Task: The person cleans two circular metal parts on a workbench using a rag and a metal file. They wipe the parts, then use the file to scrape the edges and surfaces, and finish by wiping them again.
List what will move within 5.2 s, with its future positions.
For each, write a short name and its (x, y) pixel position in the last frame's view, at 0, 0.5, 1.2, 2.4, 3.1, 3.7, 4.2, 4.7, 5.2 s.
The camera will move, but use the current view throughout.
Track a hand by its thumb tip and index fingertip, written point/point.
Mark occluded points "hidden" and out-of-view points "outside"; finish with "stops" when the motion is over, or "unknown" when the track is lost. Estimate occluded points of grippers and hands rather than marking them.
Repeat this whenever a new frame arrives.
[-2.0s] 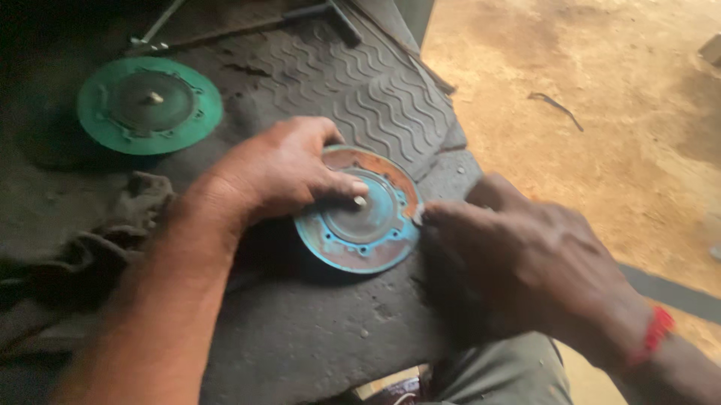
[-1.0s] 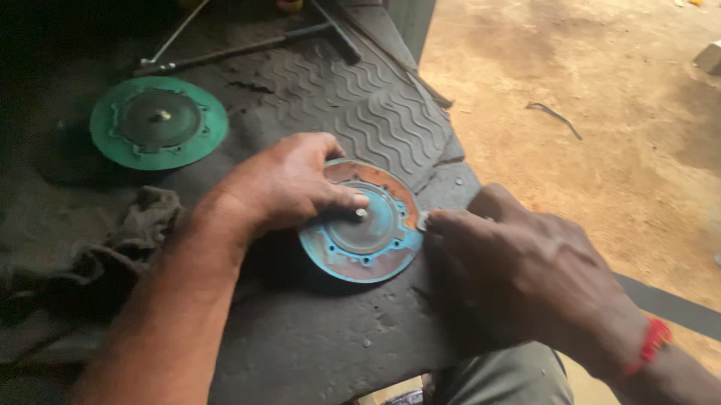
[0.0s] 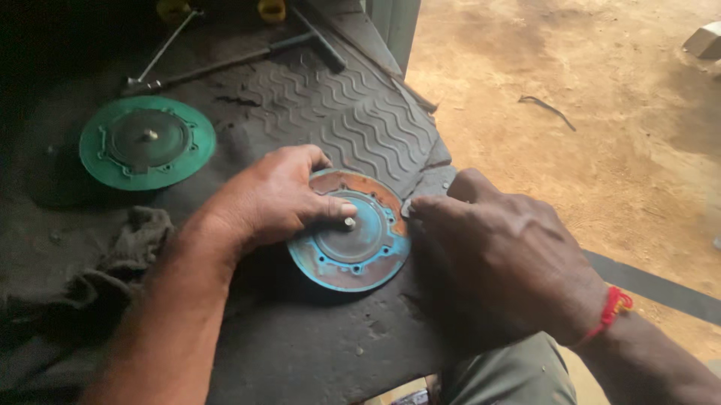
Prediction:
rusty blue metal disc: (348, 231) (357, 231) (345, 226) (357, 228) (366, 231) (362, 234) (359, 234) (364, 232) (379, 229)
long flat metal file blade: (581, 262) (590, 282) (575, 270) (569, 254) (576, 257) (575, 249) (556, 233) (554, 240) (558, 241)
left hand: (359, 209)/(334, 166) (353, 214)/(329, 176) (352, 207)/(329, 167) (358, 209)/(336, 171) (361, 214)/(339, 182) (358, 217)/(339, 184) (360, 215)/(341, 179) (361, 194)/(327, 169) (250, 294)/(187, 230)
right hand: (452, 245)/(418, 210) (439, 255)/(418, 220) (446, 271)/(419, 231) (437, 237)/(414, 211) (424, 219)/(397, 209) (408, 213)/(377, 203) (402, 219)/(381, 199) (434, 194)/(424, 169) (452, 184)/(440, 151)

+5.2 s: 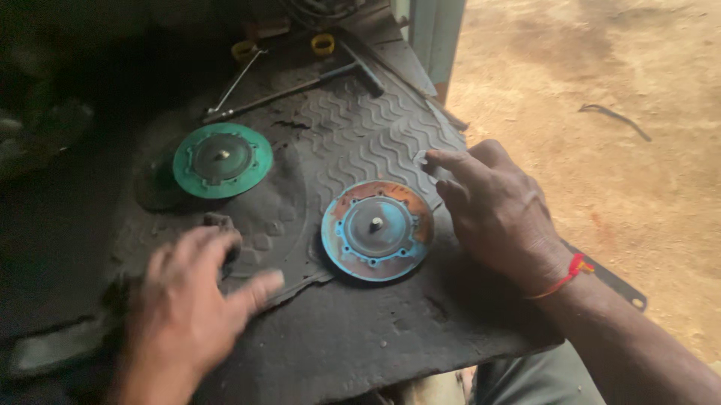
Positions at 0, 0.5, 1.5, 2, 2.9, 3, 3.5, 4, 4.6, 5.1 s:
rusty blue metal disc: (377, 231) (377, 231) (377, 231) (377, 231) (377, 231) (377, 231) (383, 223) (396, 231) (388, 217) (386, 224)
long flat metal file blade: (541, 239) (543, 243) (517, 207) (491, 195) (546, 229) (541, 222) (627, 247) (609, 246) (603, 256) (595, 256)
dirty gray rag: (212, 239) (167, 233) (253, 238) (264, 223) (277, 217) stops
left hand: (278, 278)/(232, 225) (175, 229)/(161, 206) (255, 263)/(245, 233) (279, 243)/(271, 212) (347, 265)/(294, 175) (385, 275)/(330, 158) (431, 259)/(381, 172) (417, 210)/(375, 165) (375, 173)/(365, 166) (367, 194)/(369, 163)
right hand: (445, 188)/(433, 160) (439, 191)/(431, 164) (442, 193)/(430, 160) (465, 176)/(453, 180) (463, 187)/(454, 148) (469, 180)/(460, 148) (484, 217)/(472, 188) (478, 230)/(464, 197) (478, 236)/(464, 208) (481, 245)/(463, 219)

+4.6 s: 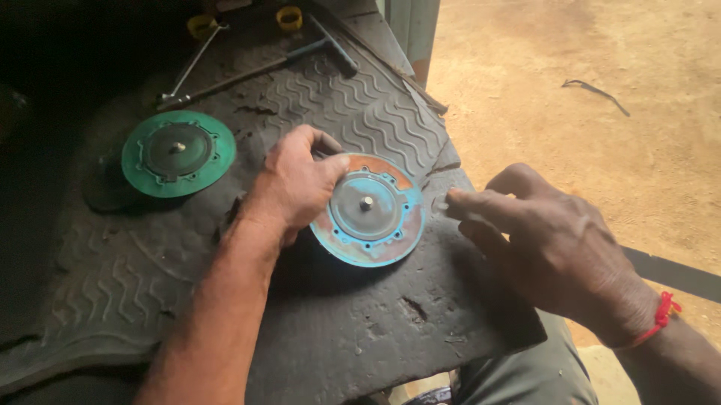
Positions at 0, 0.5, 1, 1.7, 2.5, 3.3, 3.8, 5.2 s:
rusty blue metal disc: (367, 210) (365, 220) (367, 229) (362, 226) (365, 228) (365, 227) (361, 225) (345, 213)
long flat metal file blade: (611, 258) (599, 255) (580, 258) (569, 244) (579, 265) (588, 266) (584, 252) (567, 250)
left hand: (352, 161)/(340, 153) (343, 186)/(345, 149) (360, 193)/(360, 161) (362, 194)/(359, 161) (352, 192)/(351, 161) (356, 191)/(355, 160) (359, 193)/(355, 161) (341, 172)/(339, 145)
right hand: (469, 234)/(453, 202) (471, 241)/(451, 211) (445, 238)/(414, 200) (446, 238)/(417, 196) (449, 246)/(417, 203) (457, 252)/(427, 204) (450, 237)/(422, 200) (446, 236)/(412, 198)

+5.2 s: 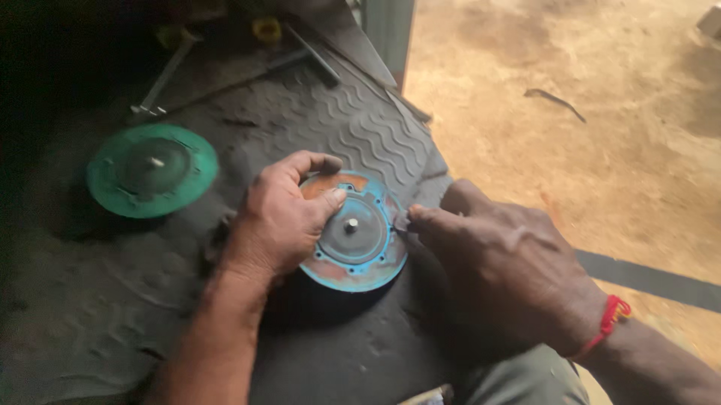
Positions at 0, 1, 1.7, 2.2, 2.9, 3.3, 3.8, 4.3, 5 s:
long flat metal file blade: (579, 262) (575, 254) (579, 276) (574, 272) (565, 256) (567, 275) (569, 254) (585, 263) (584, 255)
left hand: (348, 189)/(343, 162) (348, 191)/(326, 159) (345, 189)/(323, 156) (347, 189)/(325, 155) (348, 190)/(328, 158) (345, 189)/(324, 155) (350, 190)/(329, 156) (351, 198)/(325, 163) (352, 198)/(327, 161)
right hand: (456, 251)/(420, 214) (438, 250)/(404, 211) (435, 256)/(400, 219) (431, 257)/(405, 227) (433, 251)/(403, 215) (411, 249)/(383, 215) (427, 232)/(399, 208) (432, 229)/(410, 215) (431, 223)/(408, 205)

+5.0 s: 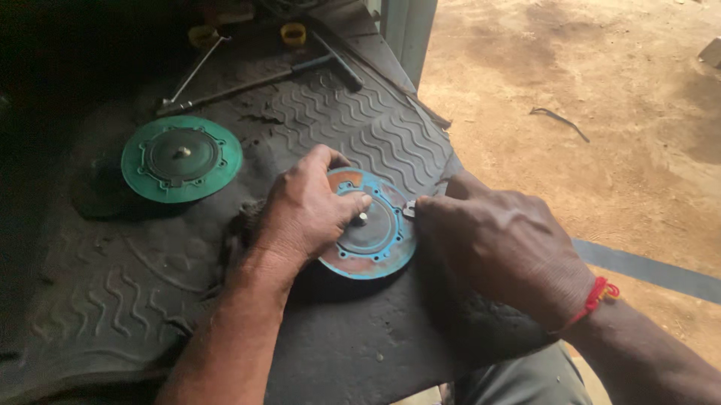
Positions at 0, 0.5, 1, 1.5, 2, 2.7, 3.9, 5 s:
long flat metal file blade: (584, 252) (566, 238) (561, 232) (562, 237) (549, 222) (551, 231) (581, 206) outside
right hand: (438, 222)/(416, 205) (423, 215)/(415, 214) (419, 214)/(407, 209) (419, 211)/(402, 207) (420, 209)/(406, 206) (413, 206)/(395, 201) (500, 183)/(497, 174) (589, 122)/(573, 99)

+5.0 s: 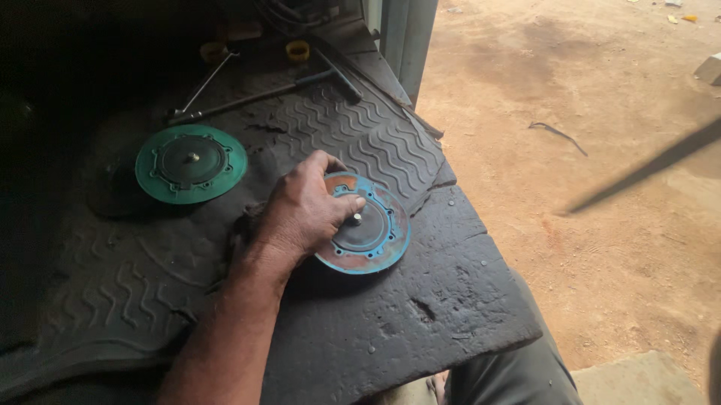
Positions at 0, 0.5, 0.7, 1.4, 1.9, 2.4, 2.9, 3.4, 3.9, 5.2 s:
rusty blue metal disc: (357, 223) (356, 224) (356, 223) (355, 224) (353, 226) (360, 218) (357, 199) (364, 206) (356, 195) (356, 189)
long flat metal file blade: (682, 150) (558, 123) (560, 119) (429, 89) (466, 126) (594, 167) (606, 194) (588, 181) (551, 133) (570, 169)
left hand: (360, 202)/(338, 171) (356, 203)/(338, 173) (356, 202)/(338, 171) (357, 201)/(343, 171) (353, 200)/(341, 170) (361, 200)/(348, 170) (351, 177)/(336, 147) (358, 189)/(343, 156) (346, 177)/(322, 153) (343, 167)/(322, 151)
right hand: (561, 135)/(546, 114) (504, 205)/(499, 187) (486, 232)/(481, 218) (390, 185)/(386, 180) (402, 211)/(398, 205) (468, 226)/(466, 220) (471, 209)/(471, 192) (456, 212)/(446, 196) (432, 195)/(426, 183) (442, 195)/(433, 189)

